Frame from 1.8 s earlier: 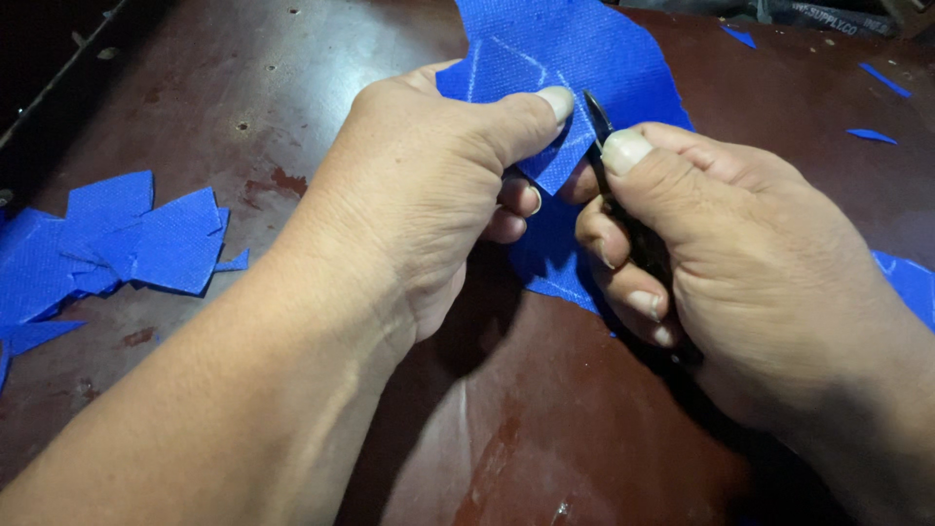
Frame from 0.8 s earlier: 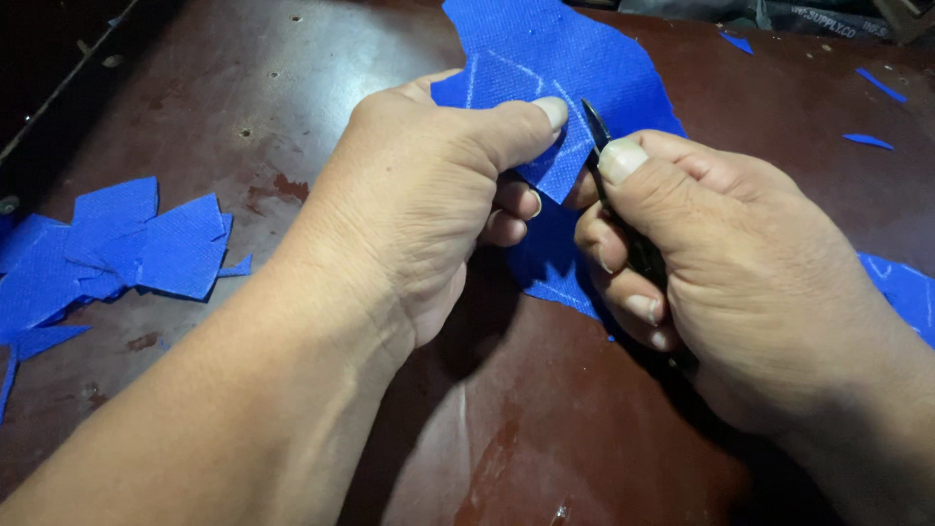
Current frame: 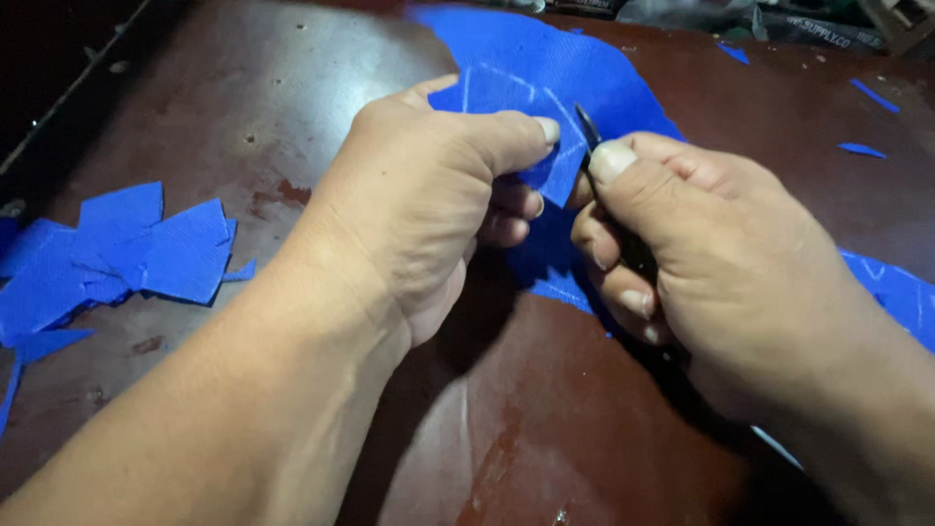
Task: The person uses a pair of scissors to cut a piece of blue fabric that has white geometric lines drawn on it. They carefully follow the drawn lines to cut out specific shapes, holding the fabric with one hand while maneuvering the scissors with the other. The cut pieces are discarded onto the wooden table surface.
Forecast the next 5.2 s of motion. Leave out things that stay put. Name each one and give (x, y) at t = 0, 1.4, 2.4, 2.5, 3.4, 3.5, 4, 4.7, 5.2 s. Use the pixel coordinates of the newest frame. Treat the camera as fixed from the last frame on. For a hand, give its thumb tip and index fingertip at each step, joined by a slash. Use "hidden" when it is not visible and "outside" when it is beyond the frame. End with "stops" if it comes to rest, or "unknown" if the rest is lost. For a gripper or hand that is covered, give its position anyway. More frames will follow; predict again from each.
black thread-snip scissors: (617, 222) (633, 237) (594, 203) stops
long blue fabric strip with white lines: (573, 91) (578, 88) (549, 62) stops
left hand: (555, 134)/(513, 135) (559, 134)/(528, 137) (531, 104)/(509, 115) (533, 107)/(514, 111) (531, 112)/(514, 118) (533, 115)/(512, 124) (534, 116)/(511, 128) (532, 118)/(509, 127) (532, 119)/(498, 124)
right hand: (593, 144)/(597, 241) (612, 162)/(589, 222) (571, 133)/(574, 201) (573, 134)/(572, 199) (582, 130)/(560, 184) (579, 128)/(561, 186) (582, 130)/(565, 185) (573, 137)/(572, 193) (570, 135)/(573, 192)

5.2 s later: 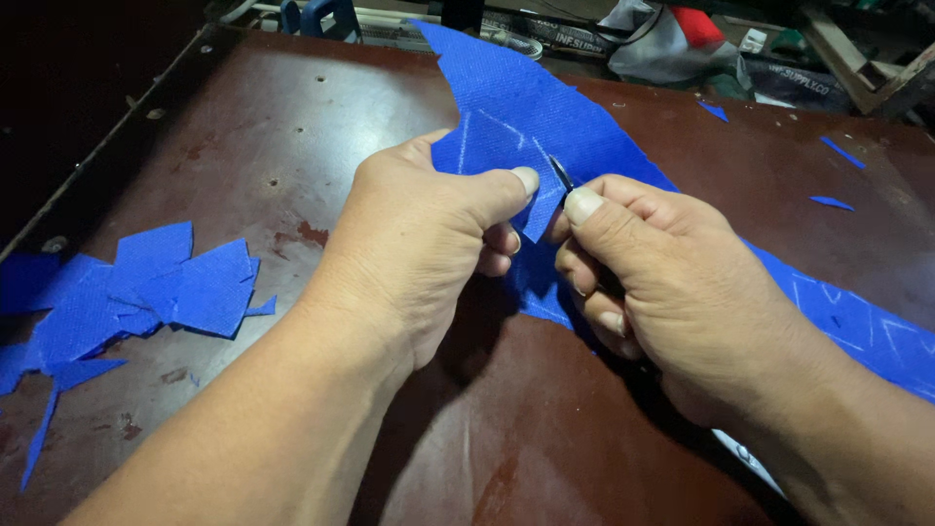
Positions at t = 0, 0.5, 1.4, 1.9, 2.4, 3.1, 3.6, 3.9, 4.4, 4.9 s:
black thread-snip scissors: (589, 257) (586, 255) (577, 247) (578, 248) (577, 250) (574, 241) (577, 242) (584, 242) (584, 235) (590, 228)
left hand: (534, 178)/(503, 183) (536, 176)/(485, 183) (533, 174)/(488, 182) (534, 186)/(498, 188) (531, 166)/(496, 189) (524, 156)/(505, 183) (528, 166)/(513, 185) (526, 180)/(512, 194) (541, 206)/(516, 218) (538, 214)/(532, 219)
right hand: (567, 193)/(569, 243) (564, 192)/(566, 241) (557, 182)/(572, 254) (560, 183)/(573, 238) (557, 184)/(570, 239) (553, 175)/(568, 229) (554, 176)/(566, 223) (562, 177)/(578, 227) (560, 165)/(564, 223) (573, 151)/(577, 216)

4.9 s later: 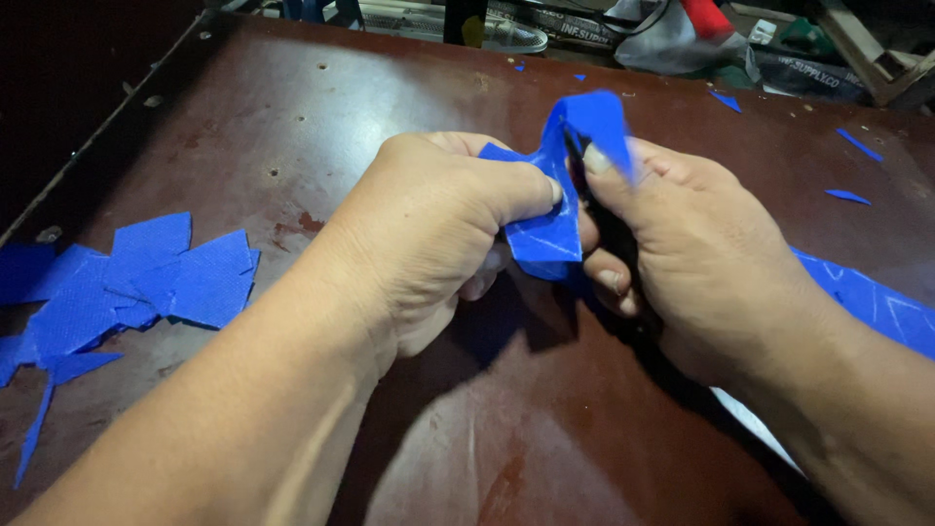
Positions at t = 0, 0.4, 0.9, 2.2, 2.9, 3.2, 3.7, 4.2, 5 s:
black thread-snip scissors: (602, 219) (606, 224) (598, 237) (605, 170) (641, 168) (626, 231) (611, 231) (600, 233) (600, 236)
long blue fabric strip with white lines: (581, 124) (541, 113) (589, 117) (843, 298) stops
small blue fabric piece with white outline: hidden hidden hidden (524, 148) (574, 150) (534, 123) (515, 111) (516, 104) (485, 106)
left hand: (549, 203)/(542, 209) (500, 123)/(491, 155) (552, 190)/(554, 203) (542, 184)/(528, 142) (555, 179)/(556, 192) (524, 163)/(523, 175) (507, 156)/(516, 162) (513, 122)/(510, 151) (530, 135)/(517, 138)
right hand: (585, 138)/(588, 206) (593, 153)/(553, 187) (566, 159)/(582, 213) (567, 164)/(589, 203) (574, 185)/(582, 184) (598, 158)/(578, 171) (603, 180)/(560, 185) (588, 161)/(534, 192) (580, 163)/(548, 208)

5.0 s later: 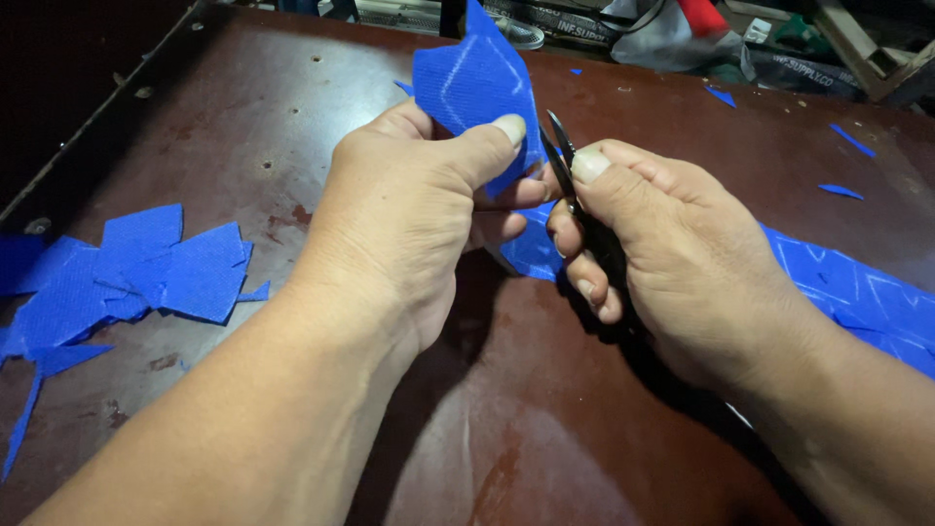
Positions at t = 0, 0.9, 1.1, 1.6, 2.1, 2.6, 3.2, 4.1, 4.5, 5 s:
black thread-snip scissors: (595, 228) (594, 227) (595, 230) (579, 233) stops
small blue fabric piece with white outline: (479, 96) (504, 103) (510, 95) (509, 94) (514, 97) (517, 99) (493, 92) (488, 97) (512, 107) (518, 109)
left hand: (524, 126)/(511, 128) (505, 124)/(505, 145) (517, 126)/(502, 151) (502, 117)/(500, 149) (508, 125)/(496, 160) (511, 130)/(503, 155) (496, 133)/(489, 134) (459, 108)/(465, 113) (474, 130)/(484, 116) (479, 129)/(486, 123)
right hand: (575, 154)/(543, 200) (585, 154)/(539, 188) (582, 160)/(534, 195) (556, 159)/(531, 206) (555, 164)/(532, 207) (553, 162)/(529, 204) (560, 165)/(528, 206) (558, 164)/(521, 211) (553, 167)/(518, 214) (547, 164)/(520, 214)

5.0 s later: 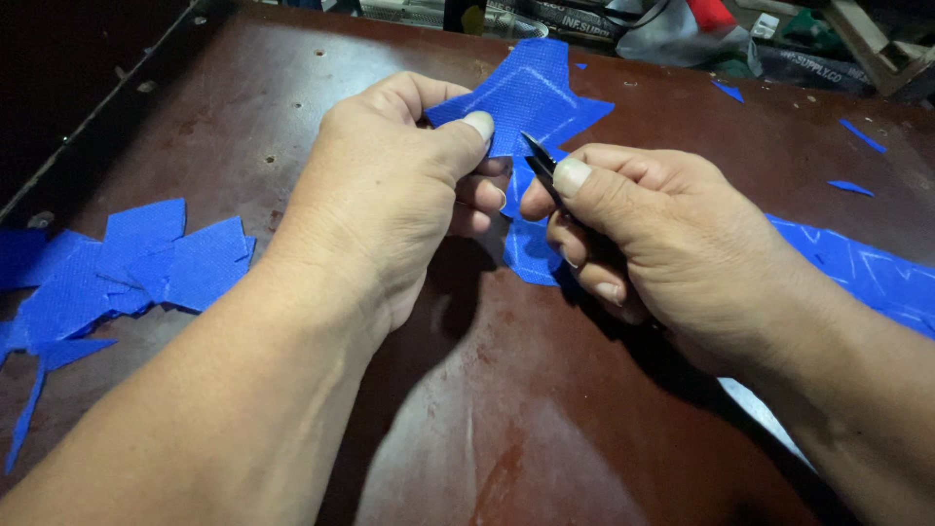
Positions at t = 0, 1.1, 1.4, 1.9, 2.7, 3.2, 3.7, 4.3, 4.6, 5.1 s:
black thread-snip scissors: (586, 232) (610, 215) (617, 166) (631, 157) (606, 217) (593, 231) (596, 236) (594, 240) (594, 239) (601, 232)
small blue fabric piece with white outline: (523, 101) (509, 90) (532, 113) (565, 139) (500, 99) (504, 101) (521, 112) (515, 115) (517, 112) (506, 103)
left hand: (484, 122)/(491, 116) (489, 127)/(483, 108) (519, 156)/(510, 124) (540, 172)/(511, 188) (496, 111)/(496, 121) (512, 118)/(493, 125) (529, 129)/(523, 119) (530, 119)/(521, 132) (530, 119)/(524, 130) (516, 107)/(518, 119)
right hand: (553, 157)/(525, 208) (612, 135)/(549, 164) (573, 154)/(580, 175) (571, 173)/(592, 193) (605, 133)/(536, 179) (566, 158)/(563, 233) (567, 156)/(541, 221) (562, 156)/(570, 238) (562, 156)/(568, 236) (574, 154)/(578, 216)

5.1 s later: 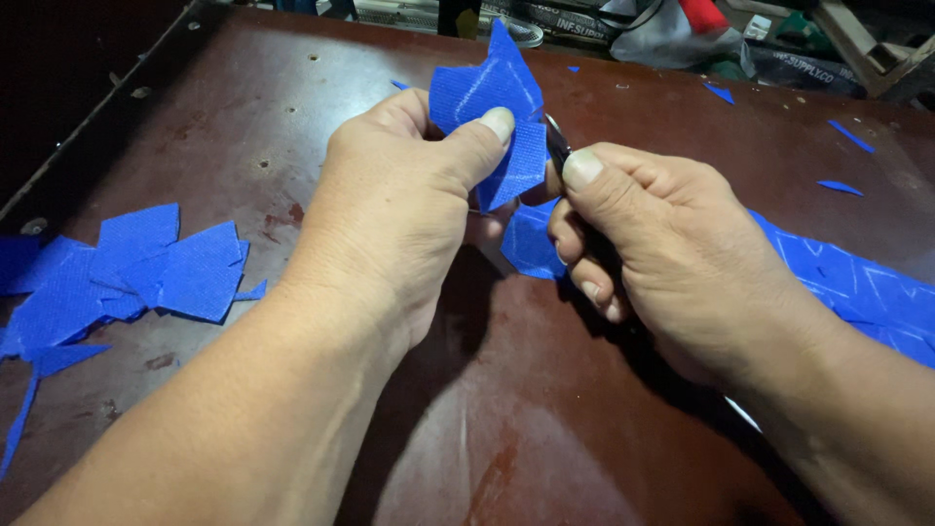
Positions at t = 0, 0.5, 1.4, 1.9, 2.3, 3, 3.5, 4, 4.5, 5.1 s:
black thread-snip scissors: (592, 234) (632, 213) (623, 213) (615, 220) (614, 215) (594, 225) (609, 177) (601, 227) stops
small blue fabric piece with white outline: (497, 107) (529, 138) (493, 121) (490, 129) (482, 132) (497, 128) (511, 132) (500, 127) (508, 115) (528, 111)
left hand: (506, 111)/(509, 123) (545, 164)/(532, 149) (500, 153)/(483, 139) (513, 155)/(497, 134) (502, 152)/(483, 131) (508, 142)/(491, 129) (519, 148)/(500, 136) (511, 136)/(487, 127) (497, 126)/(484, 101) (517, 127)/(498, 109)
right hand: (564, 156)/(569, 218) (590, 160)/(589, 166) (628, 132)/(547, 158) (620, 137)/(556, 159) (612, 144)/(552, 156) (591, 142)/(546, 188) (574, 184)/(546, 157) (597, 172)/(539, 159) (581, 162)/(556, 206) (582, 161)/(554, 216)

